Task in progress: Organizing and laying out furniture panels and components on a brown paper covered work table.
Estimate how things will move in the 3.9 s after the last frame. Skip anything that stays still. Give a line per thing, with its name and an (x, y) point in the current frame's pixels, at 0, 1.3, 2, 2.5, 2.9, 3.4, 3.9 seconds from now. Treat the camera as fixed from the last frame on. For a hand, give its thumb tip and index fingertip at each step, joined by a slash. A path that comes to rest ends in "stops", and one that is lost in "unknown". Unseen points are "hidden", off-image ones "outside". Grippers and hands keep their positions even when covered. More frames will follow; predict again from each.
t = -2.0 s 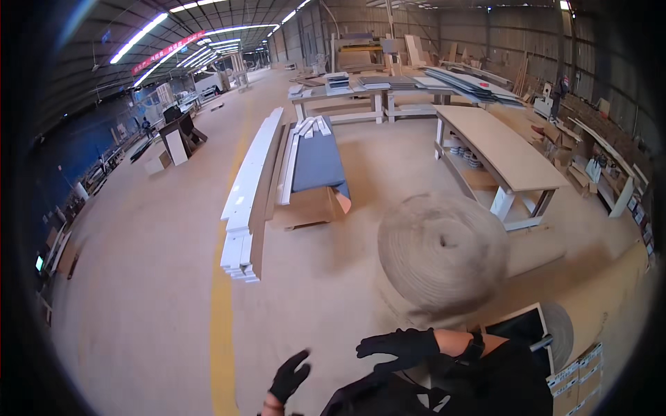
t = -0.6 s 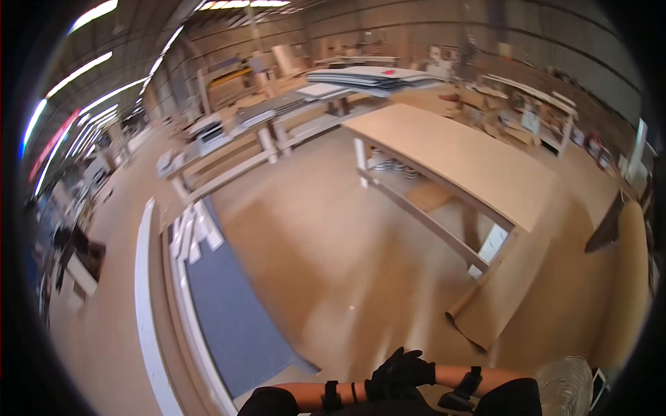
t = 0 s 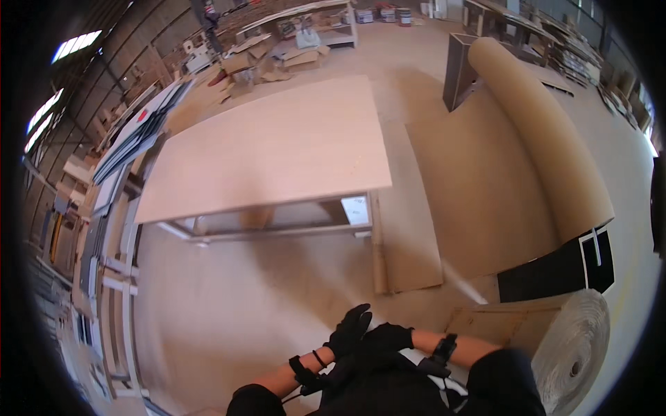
brown corrugated paper sheet: (406, 213) (395, 212) (437, 159) (320, 104) (244, 127) (299, 175) (315, 166)
left hand: (371, 322)/(369, 308) (362, 172)/(350, 159) (387, 196)/(378, 181) (383, 264)/(376, 237) (249, 279)/(250, 271) (233, 282)/(233, 275) (239, 270)/(238, 264)
right hand: (368, 353)/(364, 345) (426, 266)/(435, 268) (459, 154)/(465, 135) (147, 39)/(161, 19) (75, 212)/(73, 201) (441, 286)/(436, 286) (406, 291)/(401, 296)

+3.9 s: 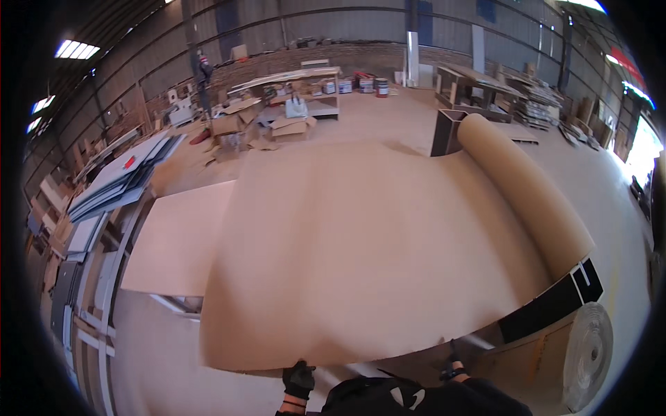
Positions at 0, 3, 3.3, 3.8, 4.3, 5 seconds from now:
brown corrugated paper sheet: (359, 255) (186, 259) (182, 253) (176, 257) (203, 258) (167, 247)
left hand: (304, 362)/(302, 357) (112, 321)/(118, 319) (93, 281)/(97, 280) (104, 306)/(103, 303) (132, 333)/(134, 331) (132, 392)/(132, 393)
right hand: (447, 353)/(441, 358) (222, 354)/(224, 349) (210, 337)/(215, 336) (208, 342)/(214, 343) (203, 334)/(208, 335) (159, 290)/(162, 288)

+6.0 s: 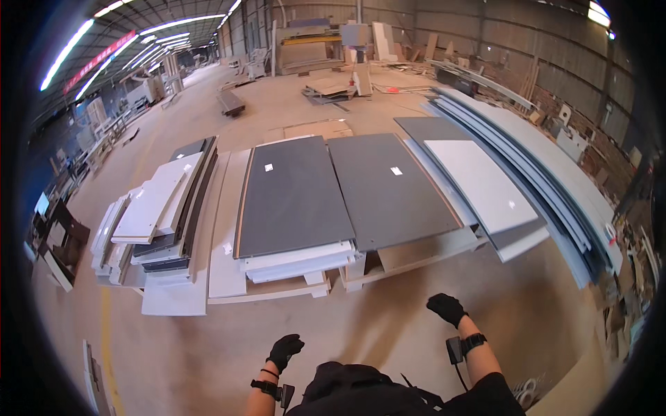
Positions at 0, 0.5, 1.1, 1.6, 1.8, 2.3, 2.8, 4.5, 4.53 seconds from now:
dark gray grooved panel: (391, 185) (391, 185) (387, 183) (380, 185) (364, 189) (301, 200) (282, 199) (287, 203) (287, 203)
left hand: (298, 346)/(300, 338) (357, 264)/(361, 264) (359, 246)/(363, 253) (346, 214)/(344, 219) (322, 215)/(322, 218) (246, 241)/(253, 248) (233, 247)/(228, 244) (228, 245)/(234, 262) (227, 245)/(232, 263)
right hand: (430, 306)/(431, 302) (449, 236)/(457, 234) (458, 213)/(468, 223) (436, 186)/(439, 199) (426, 188)/(428, 200) (362, 194)/(368, 205) (332, 199)/(347, 209) (342, 218)/(351, 235) (342, 219)/(351, 236)

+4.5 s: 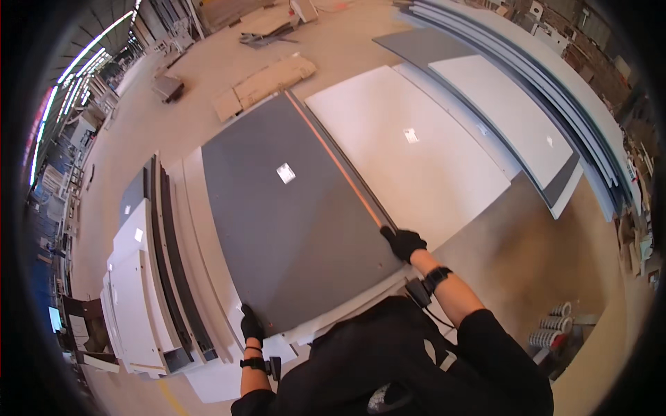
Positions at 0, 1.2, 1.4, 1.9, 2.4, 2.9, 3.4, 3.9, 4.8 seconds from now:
dark gray grooved panel: (289, 213) (334, 286) (329, 270) (316, 234) (331, 242) (359, 270) (482, 221) (634, 305) (608, 357)
dark gray grooved panel: hidden hidden hidden hidden (253, 295) (274, 207) stops
left hand: (244, 306)/(260, 316) (300, 390)/(312, 392) (286, 369)/(298, 372) (271, 340)/(276, 346) (309, 361)/(300, 362) (319, 362)/(328, 359) (326, 316)/(340, 315) (559, 252)/(554, 249) (622, 311)/(618, 310)
right hand: (385, 230)/(397, 239) (453, 310)/(458, 313) (441, 287)/(446, 293) (418, 258)/(428, 266) (442, 262)/(447, 266) (439, 235)/(445, 240) (540, 252)/(532, 259) (595, 356)/(585, 360) (574, 390)/(566, 390)

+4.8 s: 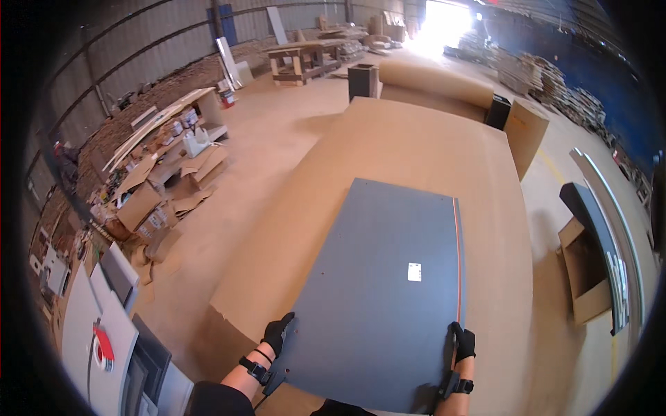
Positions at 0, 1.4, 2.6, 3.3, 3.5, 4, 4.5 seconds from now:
dark gray grooved panel: (380, 286) (376, 291) (391, 279) (492, 385) stops
left hand: (290, 316)/(295, 326) (289, 352)/(283, 321) (286, 341)/(280, 319) (458, 400)/(468, 383) (489, 415)/(495, 403) (560, 404)/(563, 398) unknown
right hand: (454, 324)/(453, 333) (412, 390)/(434, 367) (408, 386)/(426, 368) outside outside unknown

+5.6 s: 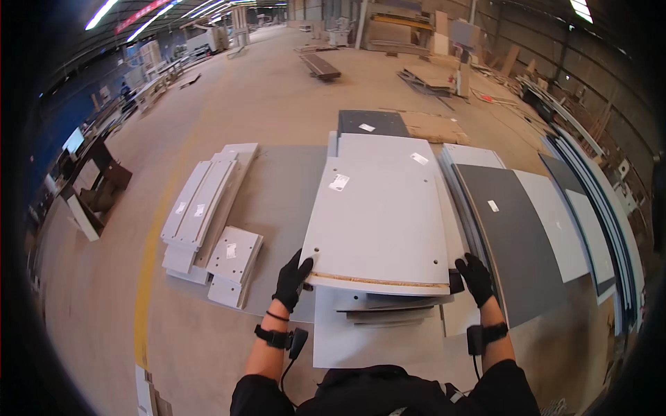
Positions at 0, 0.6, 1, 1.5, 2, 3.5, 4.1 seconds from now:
small white grooved panel with holes: (377, 224) (398, 235) (421, 251) (518, 303) (537, 299) (551, 247) (551, 247)
white rectangular panel with label: (385, 154) (385, 154) (385, 154) (385, 154) (385, 154) (379, 203) (479, 240)
left hand: (313, 261)/(310, 251) (335, 283)/(325, 268) (342, 304)/(340, 291) (482, 319)/(478, 302) (491, 286)/(490, 286) (331, 246)/(300, 241) (472, 300)/(457, 297)
right hand: (458, 264)/(467, 255) (455, 256)/(455, 259) (466, 282)/(466, 282) (519, 363)/(518, 361) (521, 347)/(522, 350) (454, 250)/(444, 255) (525, 252)/(520, 253)

